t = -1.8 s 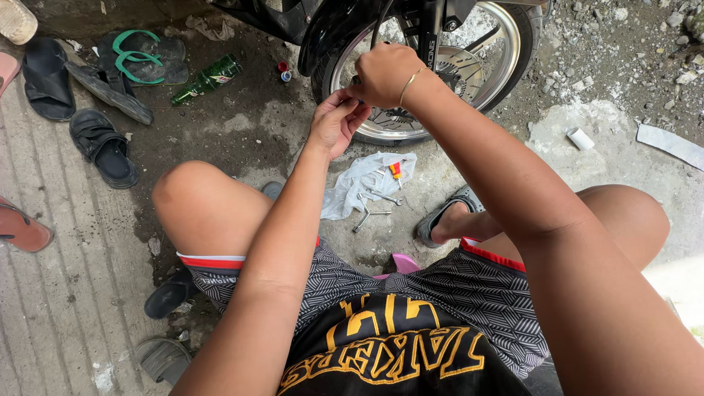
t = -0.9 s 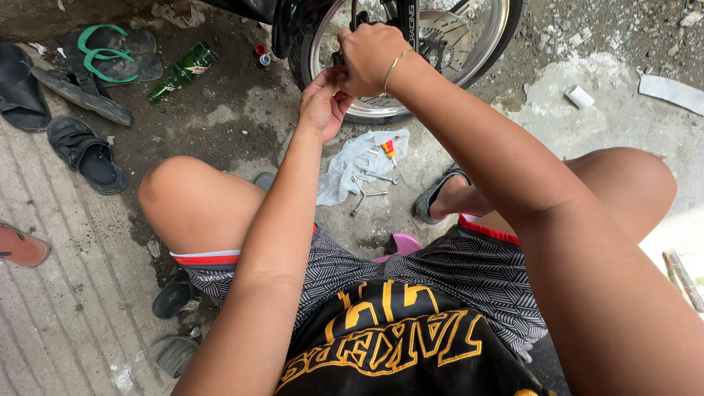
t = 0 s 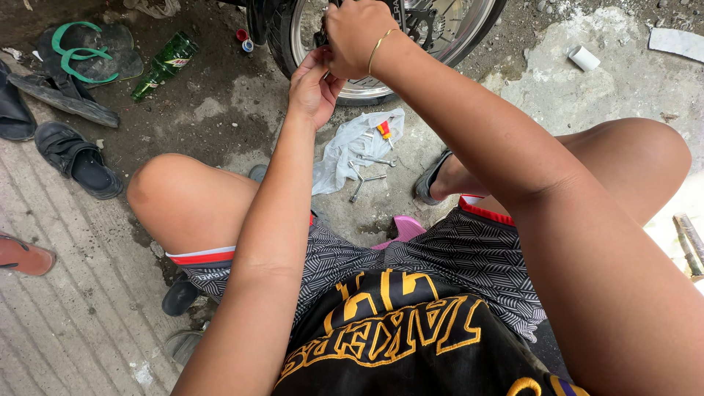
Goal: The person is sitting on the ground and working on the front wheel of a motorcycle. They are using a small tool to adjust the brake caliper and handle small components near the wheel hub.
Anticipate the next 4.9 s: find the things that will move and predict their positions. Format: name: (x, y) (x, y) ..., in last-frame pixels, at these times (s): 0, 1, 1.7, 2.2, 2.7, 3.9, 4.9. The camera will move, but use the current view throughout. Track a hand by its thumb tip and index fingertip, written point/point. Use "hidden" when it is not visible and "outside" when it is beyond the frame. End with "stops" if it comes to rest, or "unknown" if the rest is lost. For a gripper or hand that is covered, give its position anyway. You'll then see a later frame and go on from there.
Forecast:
left hand: (327, 58)/(328, 49) (330, 60)/(333, 54) (330, 65)/(330, 55) (324, 57)/(343, 61) (315, 54)/(334, 68) (312, 58)/(335, 66) (303, 59)/(318, 67)
right hand: (337, 61)/(346, 20) (329, 56)/(357, 43) (343, 60)/(334, 54) (340, 60)/(335, 50) (330, 63)/(330, 56) (321, 61)/(326, 54) (314, 58)/(315, 49)

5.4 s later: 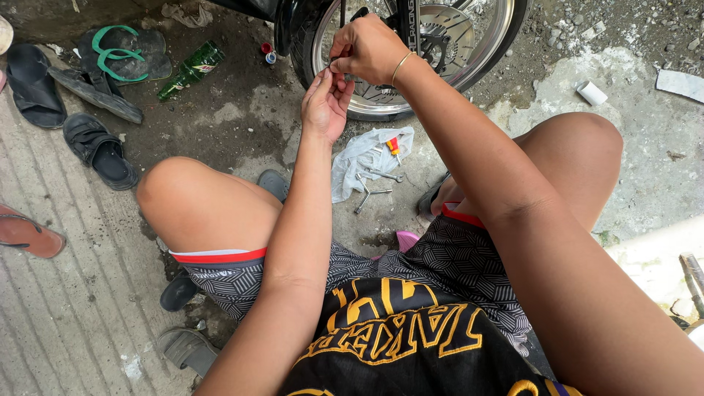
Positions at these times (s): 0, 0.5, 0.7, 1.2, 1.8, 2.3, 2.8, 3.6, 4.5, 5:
black brake hose with red and blue fitting: (342, 11) (342, 11) (342, 11) (342, 11) (342, 11) (342, 11) (342, 11) (342, 11) (342, 11) outside
white plastic bag: (368, 160) (368, 160) (368, 160) (368, 160) (368, 160) (368, 160) (368, 160) (368, 160) (387, 157) (372, 171)
small black bolt: hidden hidden hidden hidden hidden (345, 69) (343, 70) (393, 182) (389, 170) (389, 170)
left hand: (325, 72)/(333, 70) (324, 71)/(331, 69) (325, 73)/(335, 74) (325, 69)/(336, 63) (334, 62)/(332, 85) (333, 64)/(347, 64) (334, 64)/(345, 62) (360, 148)/(362, 148) (363, 161)/(361, 160) (340, 56)/(345, 59)
right hand: (336, 66)/(338, 57) (340, 68)/(333, 55) (340, 71)/(332, 60) (342, 75)/(333, 66) (339, 85)/(334, 72) (350, 73)/(343, 64) (346, 72)/(344, 59) (393, 172)/(392, 177) (418, 149)/(415, 142) (413, 155)/(415, 153)

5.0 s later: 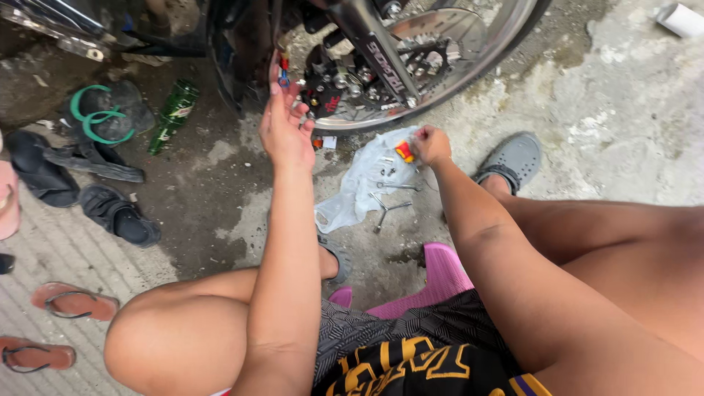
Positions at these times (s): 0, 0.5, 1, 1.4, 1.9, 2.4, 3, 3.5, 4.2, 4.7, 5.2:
black brake hose with red and blue fitting: (279, 46) (273, 60) (252, 104) (259, 107) (251, 104) (246, 92) (244, 95) (244, 92) (240, 90) (230, 108) (227, 109)
white plastic bag: (367, 176) (361, 190) (340, 200) stops
silver banjo bolt: hidden (425, 145) (425, 151) (410, 162) (362, 177) (291, 148) (291, 152) (290, 151) (284, 148) (268, 156) (268, 162)
left hand: (274, 89)/(287, 83) (286, 102)/(288, 103) (260, 140)/(261, 148) (277, 144)/(282, 149) (280, 141)/(283, 148) (275, 129)/(278, 132) (281, 138)/(280, 138) (282, 136)/(281, 137) (274, 131)/(276, 130) (280, 138)/(287, 127) (292, 137)/(301, 131)
right hand: (414, 142)/(416, 138) (431, 140)/(430, 137) (431, 142)/(428, 139) (415, 159)/(410, 159) (367, 175)/(366, 171) (305, 147)/(306, 137) (289, 163)/(293, 151) (291, 161)/(295, 151) (290, 159)/(289, 149) (276, 155)/(272, 147) (275, 167)/(267, 164)

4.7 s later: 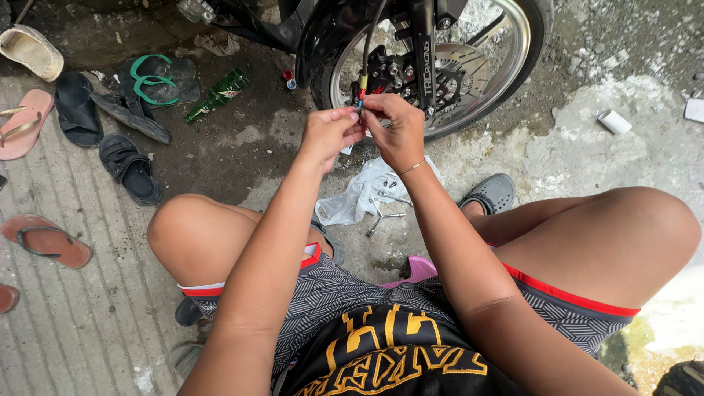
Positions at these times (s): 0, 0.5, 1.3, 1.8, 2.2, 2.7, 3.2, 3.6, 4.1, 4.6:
silver banjo bolt: (360, 110) (359, 113) (358, 119) (360, 113) (353, 120) (346, 114) (343, 115) (348, 111) (361, 102) (358, 104)
left hand: (354, 114)/(359, 111) (361, 117)/(368, 116) (355, 116)/(361, 115) (353, 113)/(360, 117) (346, 118)/(354, 120) (342, 113)/(343, 115) (344, 121)/(346, 110) (346, 121)/(347, 107) (354, 116)/(352, 114) (350, 119)/(350, 115)
right hand: (365, 112)/(366, 103) (363, 118)/(358, 114) (361, 128)/(358, 111) (365, 125)/(360, 104) (362, 129)/(355, 112) (353, 121)/(349, 106) (351, 121)/(348, 106) (352, 118)/(346, 102) (367, 112)/(358, 95) (363, 117)/(354, 94)

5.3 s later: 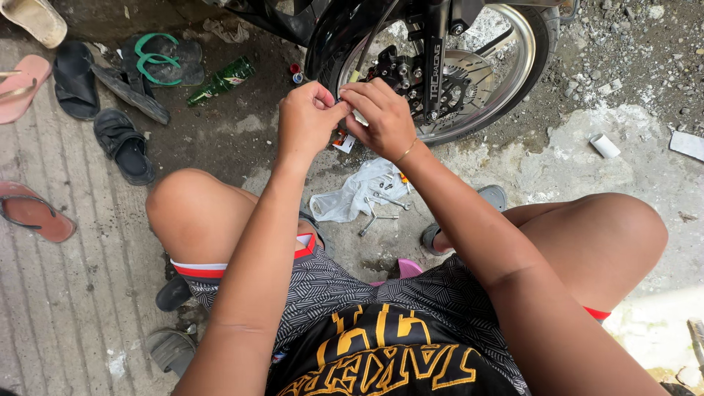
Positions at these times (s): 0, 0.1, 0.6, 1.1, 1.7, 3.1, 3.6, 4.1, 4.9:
black brake hose with red and blue fitting: (361, 57) (362, 51) (380, 38) (401, 28) (363, 10) (368, 11) (363, 14) (367, 17) (374, 16)
left hand: (349, 103)/(331, 107) (345, 98)/(328, 101) (366, 82)/(365, 83) (386, 101)/(381, 95) (401, 70)/(400, 67) (396, 45)/(386, 52) (387, 43)/(382, 53) (392, 43)/(383, 54) (402, 40)/(389, 52)
right hand: (349, 114)/(344, 92) (345, 110)/(342, 88) (372, 98)/(366, 77) (384, 66)/(395, 65) (364, 52)/(379, 47) (395, 56)/(397, 47) (388, 54)/(391, 53) (390, 54)/(396, 50) (398, 51)/(402, 48)

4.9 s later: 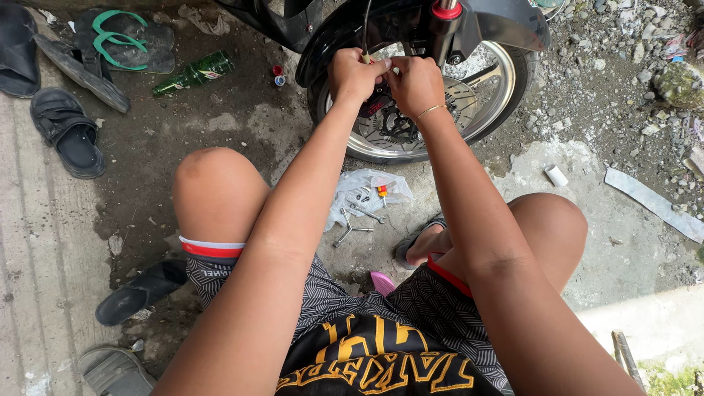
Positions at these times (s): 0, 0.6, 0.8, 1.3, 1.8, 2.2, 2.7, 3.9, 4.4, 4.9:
black brake hose with red and blue fitting: (365, 35) (358, 34) (358, 36) (355, 37) (352, 37) (344, 33) (345, 34) (349, 29) (361, 35) (358, 36)
left hand: (389, 61)/(376, 70) (383, 61)/(378, 67) (376, 70)/(376, 69) (372, 74)/(374, 69) (372, 81)/(374, 77) (361, 55)/(367, 71) (365, 58)/(372, 72) (371, 53)/(376, 60) (380, 58)/(380, 66) (377, 60)/(373, 75)
right hand: (386, 71)/(388, 69) (379, 69)/(387, 67) (377, 82)/(390, 75) (376, 82)/(383, 78) (374, 79)/(372, 72) (367, 76)/(366, 65) (372, 80)/(367, 66) (386, 58)/(382, 58) (395, 63)/(384, 60) (392, 61)/(388, 61)

